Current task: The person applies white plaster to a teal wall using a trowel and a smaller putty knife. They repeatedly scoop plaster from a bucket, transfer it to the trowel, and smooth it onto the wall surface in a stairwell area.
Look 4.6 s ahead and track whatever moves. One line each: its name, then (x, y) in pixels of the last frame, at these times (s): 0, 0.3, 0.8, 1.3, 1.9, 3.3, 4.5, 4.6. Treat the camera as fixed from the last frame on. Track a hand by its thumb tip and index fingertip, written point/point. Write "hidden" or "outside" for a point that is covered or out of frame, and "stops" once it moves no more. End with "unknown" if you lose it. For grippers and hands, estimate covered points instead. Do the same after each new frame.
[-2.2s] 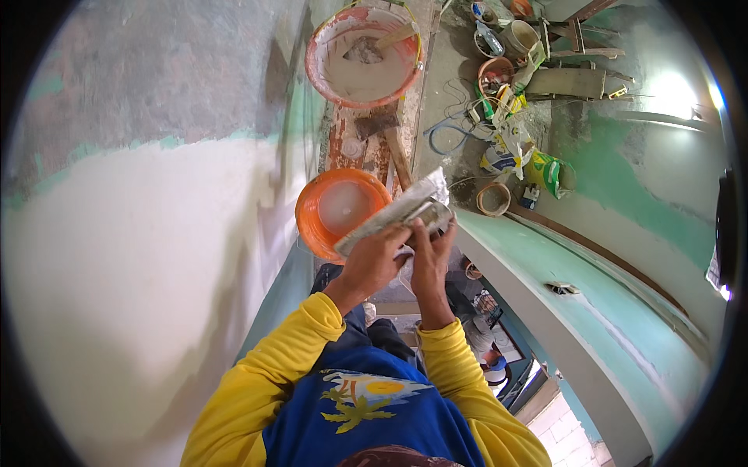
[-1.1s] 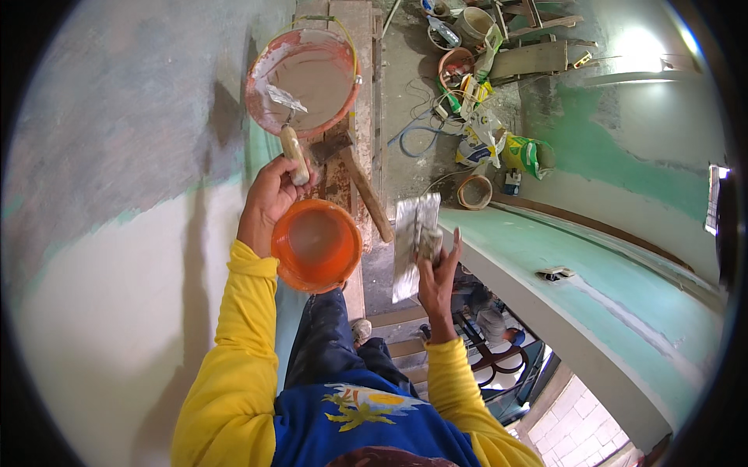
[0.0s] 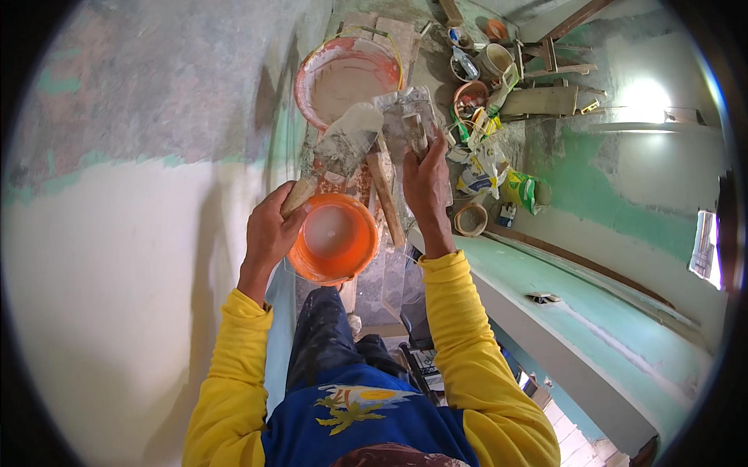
rectangular steel plastering trowel: (409, 128) (395, 125) (415, 140) (407, 95) (397, 146) (326, 345) outside outside
small wooden-handled putty trowel: (344, 146) (330, 130) (322, 125) (347, 134) (303, 70) (268, 361) outside outside
left hand: (306, 205)/(295, 185) (301, 184)/(287, 165) (303, 187)/(303, 178) (331, 187)/(342, 198) (291, 137)/(297, 136) (278, 390)/(270, 373) outside outside
right hand: (410, 151)/(437, 126) (394, 148)/(412, 115) (446, 119)/(419, 105) (438, 102)/(412, 80) (404, 135)/(407, 133) (342, 361)/(343, 350) outside outside

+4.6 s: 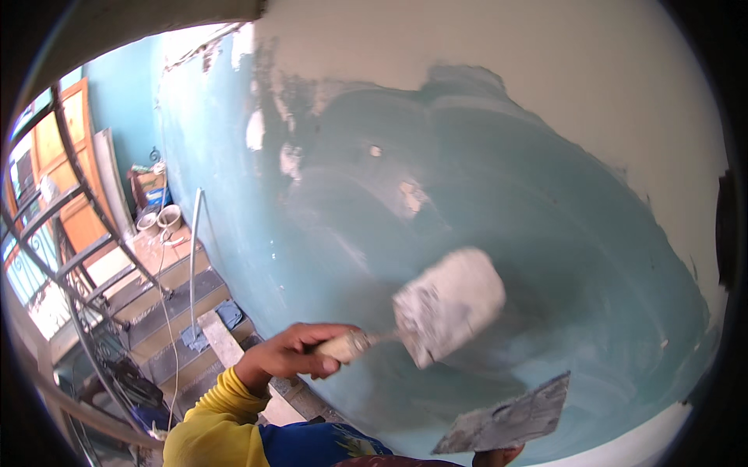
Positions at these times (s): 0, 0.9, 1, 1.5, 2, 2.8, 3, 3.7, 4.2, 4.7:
rectangular steel plastering trowel: (510, 420) (289, 283) (288, 281) (304, 246) (367, 162) (327, 54) (349, 69) (314, 60) (314, 68) (314, 69)
small wooden-handled putty trowel: (442, 309) (251, 201) (249, 200) (225, 188) (251, 278) (282, 320) (283, 323) (293, 329) stops
left hand: (335, 368)/(358, 337) (238, 265)/(225, 241) (232, 262)/(222, 239) (214, 247)/(204, 225) (220, 309)/(226, 306) (248, 308)/(260, 316) (249, 312)/(261, 319) (259, 316)/(271, 324) stops
right hand: (510, 419)/(489, 416) (284, 308)/(274, 306) (280, 306)/(271, 303) (268, 288)/(269, 284) (342, 211)/(369, 184) (332, 55)/(324, 35) (350, 72)/(345, 47) (317, 61)/(312, 42) (322, 73)/(312, 53) (314, 77)/(309, 57)

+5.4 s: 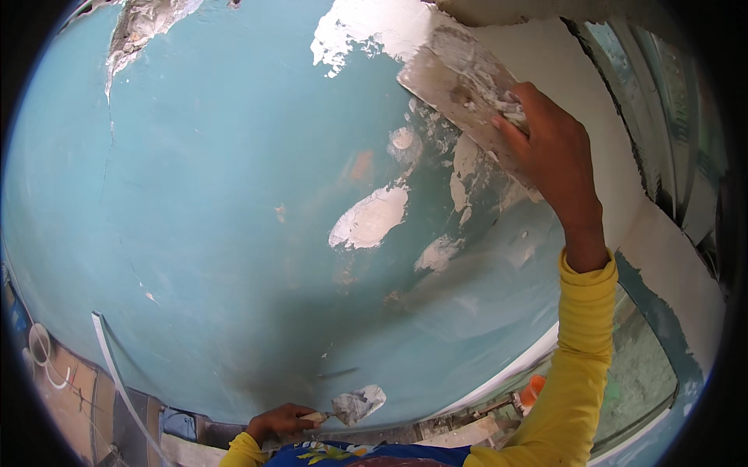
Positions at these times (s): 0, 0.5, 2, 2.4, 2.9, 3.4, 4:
rectangular steel plastering trowel: (470, 96) (426, 77) (402, 137) (435, 77) (397, 83) (502, 124) (513, 150)
right hand: (508, 123)/(518, 95) (472, 106)/(485, 78) (442, 157)/(451, 121) (471, 101)/(491, 74) (445, 110)/(456, 74) (521, 146)/(543, 132) (526, 167)/(544, 150)

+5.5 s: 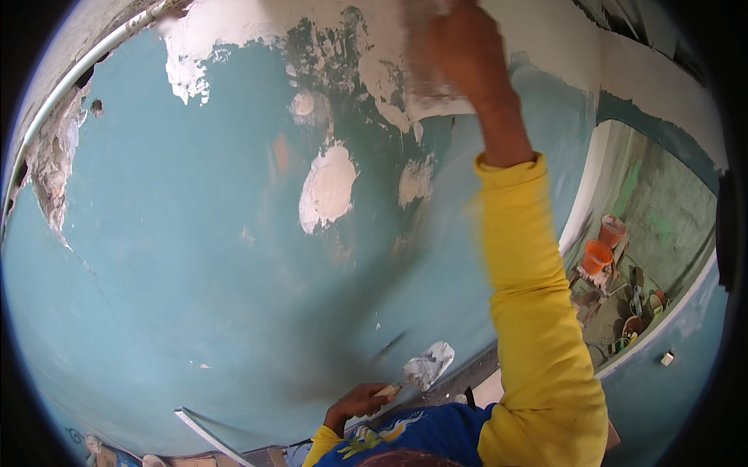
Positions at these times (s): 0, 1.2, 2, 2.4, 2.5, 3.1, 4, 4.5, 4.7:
rectangular steel plastering trowel: (432, 56) (472, 53) (401, 22) (400, 16) outside (554, 87) (501, 98) (376, 5) (346, 16)
small wooden-handled putty trowel: (427, 368) (433, 362) (449, 328) (446, 328) (444, 325) (438, 280) (430, 173) (432, 288) (425, 293)
left hand: (393, 399)/(395, 395) (398, 394)/(401, 388) (412, 371)/(415, 363) (410, 371)/(412, 365) (408, 371)/(410, 366) (402, 348)/(405, 334) (427, 281)/(409, 248) (404, 358)/(397, 335) (398, 361)/(391, 335)
right hand: (441, 19)/(450, 8) (484, 41)/(496, 32) (442, 30)/(447, 11) outside outside (559, 108)/(568, 98) (517, 139)/(525, 121) outside outside

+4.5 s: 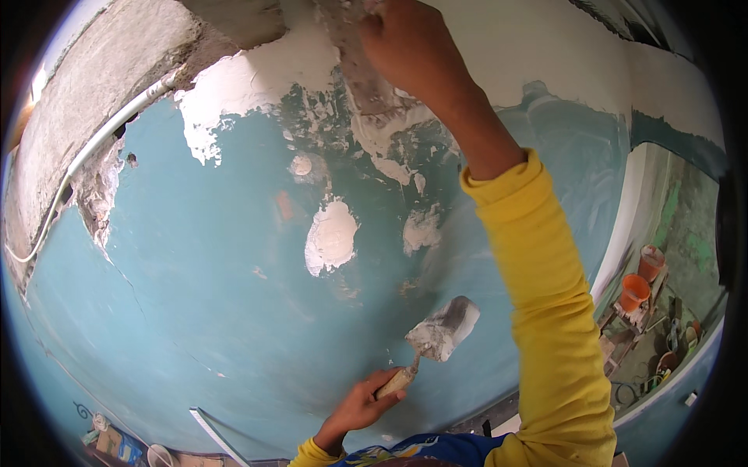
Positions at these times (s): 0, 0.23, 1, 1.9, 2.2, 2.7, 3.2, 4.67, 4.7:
rectangular steel plastering trowel: (365, 58) (341, 72) (331, 84) (334, 86) (370, 87) (335, 87) (347, 67) (331, 119) (332, 120)
small wooden-handled putty trowel: (441, 330) (433, 334) (426, 354) (424, 366) (423, 363) (420, 363) (417, 364) (425, 371) (426, 371)
left hand: (403, 394)/(402, 372) (397, 396)/(396, 371) (386, 410)/(387, 389) (384, 420)/(385, 401) (382, 419)/(384, 399) (379, 417)/(381, 398) (377, 417)/(380, 398) (386, 422)/(389, 406) (385, 422)/(389, 406)
right hand: (358, 12)/(375, 3) (346, 16)/(361, 9) (321, 24)/outside (333, 23)/(346, 8) (387, 10)/outside (331, 16)/(348, 3) (345, 11)/(361, 7) (348, 103)/(354, 86) (349, 103)/(354, 87)

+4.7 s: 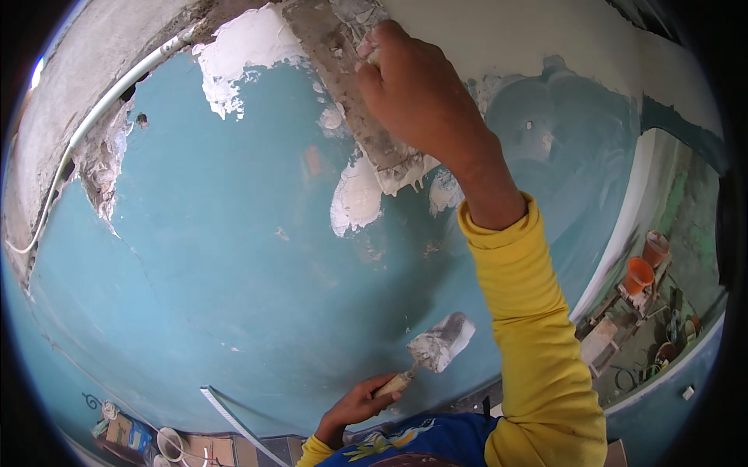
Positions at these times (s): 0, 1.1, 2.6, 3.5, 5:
rectangular steel plastering trowel: (354, 82) (531, 257) (369, 462) (368, 448) (381, 463)
small wooden-handled putty trowel: (439, 343) (467, 357) (659, 375) (535, 377) (541, 396)
left hand: (400, 396)/(402, 379) (422, 380)/(426, 377) (591, 409)/(601, 406) (509, 372)/(512, 367) (514, 384)/(517, 380)
right hand: (373, 66)/(378, 49) (528, 288)/(543, 275) (367, 457)/(356, 463) (368, 446)/(356, 449) (382, 461)/(368, 464)

